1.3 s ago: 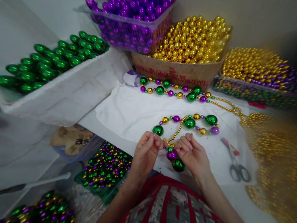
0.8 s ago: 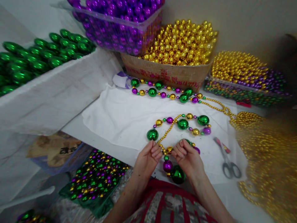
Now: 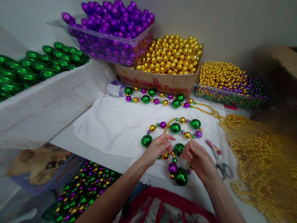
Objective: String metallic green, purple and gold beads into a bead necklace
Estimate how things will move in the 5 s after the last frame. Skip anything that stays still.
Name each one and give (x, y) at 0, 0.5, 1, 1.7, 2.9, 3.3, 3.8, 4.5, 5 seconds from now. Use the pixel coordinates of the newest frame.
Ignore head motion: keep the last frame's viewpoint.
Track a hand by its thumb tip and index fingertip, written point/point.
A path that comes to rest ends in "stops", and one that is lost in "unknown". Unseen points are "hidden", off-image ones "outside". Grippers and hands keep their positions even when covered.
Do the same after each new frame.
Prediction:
left hand: (174, 142)/(174, 141) (171, 157)/(173, 159) (172, 156)/(173, 159) (167, 137)/(164, 142) (186, 152)/(186, 148) (189, 149)/(186, 151) (186, 145)/(184, 149) (183, 141)/(182, 144) (186, 142)/(186, 146)
right hand: (191, 143)/(190, 151) (193, 142)/(192, 150) (191, 143)/(191, 152) (190, 142)/(191, 149) (193, 138)/(191, 146) (197, 134)/(194, 130) (183, 150)/(185, 153) (184, 153)/(180, 152) (181, 156)/(182, 154)

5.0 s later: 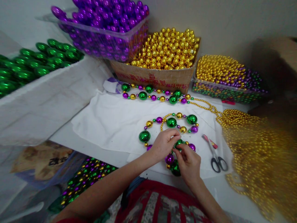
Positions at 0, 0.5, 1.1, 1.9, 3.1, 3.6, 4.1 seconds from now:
left hand: (180, 137)/(180, 141) (182, 137)/(182, 140) (183, 137)/(182, 137) (182, 149)/(177, 151) (185, 155)/(181, 151) (176, 135)/(185, 128) (187, 145)/(183, 147)
right hand: (176, 150)/(176, 149) (178, 145)/(177, 148) (179, 148)/(176, 148) (182, 145)/(184, 149) (185, 149)/(185, 152) (188, 148)/(188, 151) (186, 148)/(189, 154)

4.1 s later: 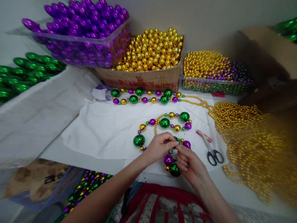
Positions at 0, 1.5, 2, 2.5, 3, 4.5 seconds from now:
left hand: (179, 143)/(176, 146) (178, 143)/(178, 136) (174, 137)/(175, 139) (171, 138)/(171, 139) (155, 138)/(156, 143) (161, 138)/(159, 145)
right hand: (178, 147)/(183, 152) (174, 143)/(174, 145) (176, 143)/(175, 146) (178, 140)/(178, 141) (193, 141)/(194, 142) (187, 144)/(190, 149)

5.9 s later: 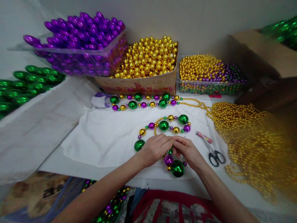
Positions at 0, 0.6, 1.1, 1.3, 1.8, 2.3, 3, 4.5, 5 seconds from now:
black-handled scissors: (213, 152) (213, 152) (213, 152) (213, 152) (213, 152) (213, 152) hidden (220, 177) (214, 176)
left hand: (169, 149)/(173, 144) (165, 148)/(167, 146) (157, 146)/(157, 150) (157, 146)/(157, 149) (155, 149)/(153, 153) (154, 149)/(153, 155) (188, 157)/(190, 161) (193, 153)/(191, 156) (193, 152)/(190, 155)
right hand: (172, 141)/(168, 141) (190, 135)/(189, 138) (188, 141)/(189, 140) (183, 144)/(180, 145) (177, 163)/(169, 163) (181, 159)/(174, 157) (194, 145)/(195, 154) (223, 187)/(213, 172) (215, 189)/(205, 174)

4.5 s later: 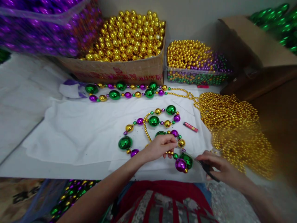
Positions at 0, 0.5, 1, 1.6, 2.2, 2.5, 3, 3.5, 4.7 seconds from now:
black-handled scissors: (203, 165) (197, 165) (197, 164) (201, 150) (205, 152) stops
pink-red lighter: (191, 127) (191, 127) (191, 127) (191, 127) (188, 126) (195, 128) (187, 166) (173, 157) (196, 154)
left hand: (179, 145)/(177, 147) (179, 143)/(176, 146) (182, 144)/(180, 146) (183, 143)/(182, 147) (183, 171)/(187, 174) (163, 168)/(167, 168) (168, 157)/(171, 154) (169, 146)/(168, 142) (187, 150)/(190, 150)
right hand: (205, 174)/(197, 161) (199, 176)/(190, 163) (200, 175)/(192, 163) (206, 155)/(202, 149) (188, 129)/(185, 123) (193, 130)/(190, 128) (181, 167)/(178, 157) (167, 160)/(163, 147) (199, 151)/(192, 154)

